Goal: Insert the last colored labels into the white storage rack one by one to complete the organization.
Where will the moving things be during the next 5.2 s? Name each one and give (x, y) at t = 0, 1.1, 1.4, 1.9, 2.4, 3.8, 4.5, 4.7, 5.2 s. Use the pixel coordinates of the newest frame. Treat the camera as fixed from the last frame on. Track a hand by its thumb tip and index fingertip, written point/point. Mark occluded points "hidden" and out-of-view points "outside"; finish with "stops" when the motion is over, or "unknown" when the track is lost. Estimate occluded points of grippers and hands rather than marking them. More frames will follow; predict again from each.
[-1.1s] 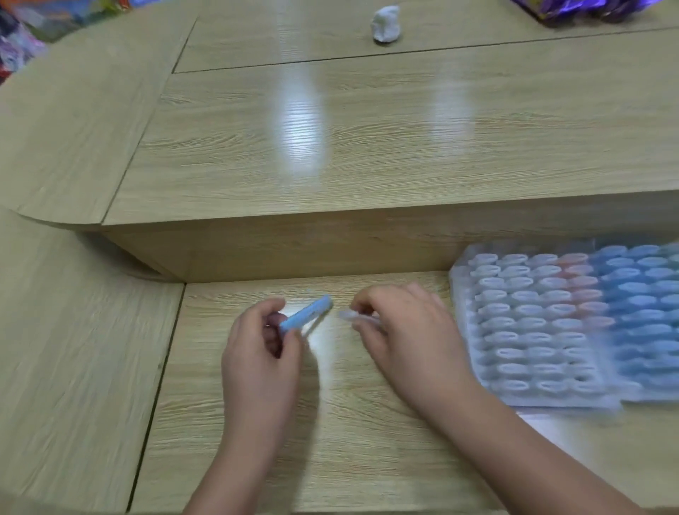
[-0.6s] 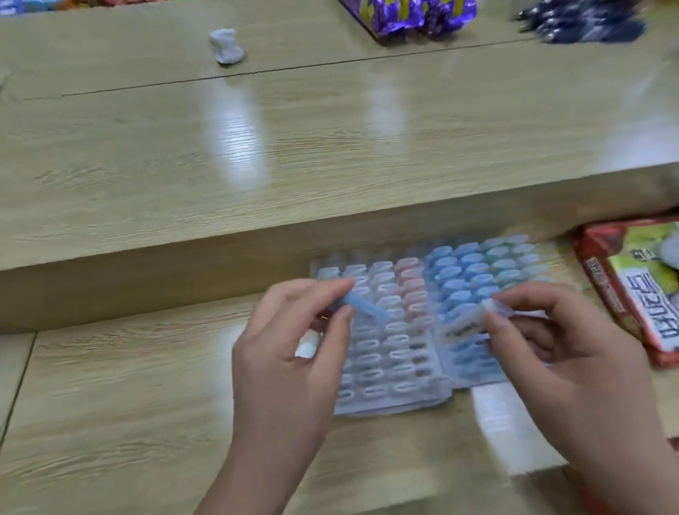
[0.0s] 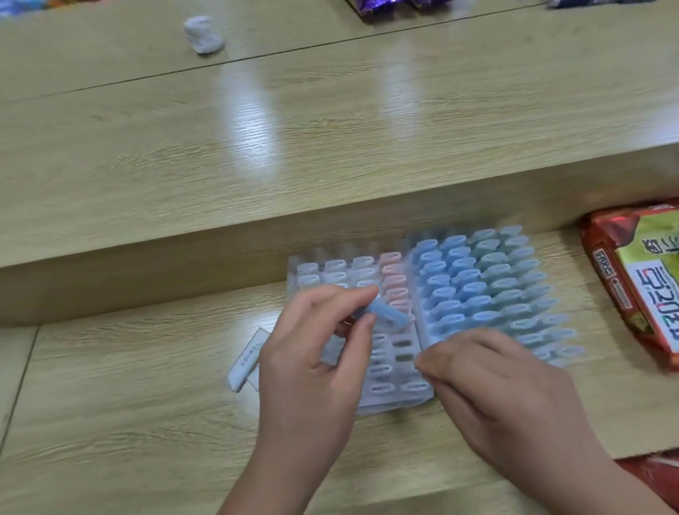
blue label case: (382, 311) (490, 320) (495, 322) (492, 326) (482, 315) hidden hidden hidden hidden
white label case: (248, 359) (248, 359) (248, 359) (248, 359) (248, 359) (160, 377) (330, 318) (388, 316) hidden
white label case: hidden (278, 362) (278, 362) (278, 362) (278, 362) (214, 376) (445, 328) (451, 324) (427, 353)
left hand: (365, 318)/(374, 286) (452, 322)/(453, 302) (451, 319)/(452, 299) (452, 321)/(454, 300) (394, 296)/(407, 264) (177, 392)/(161, 386) (321, 323)/(321, 280) (377, 321)/(370, 314) (390, 337)/(397, 335)
right hand: (435, 369)/(422, 364) (512, 326)/(500, 310) (514, 321)/(502, 312) (513, 322)/(500, 314) (534, 321)/(487, 308) (222, 379)/(215, 365) (481, 333)/(485, 300) (481, 326)/(473, 305) (444, 354)/(435, 341)

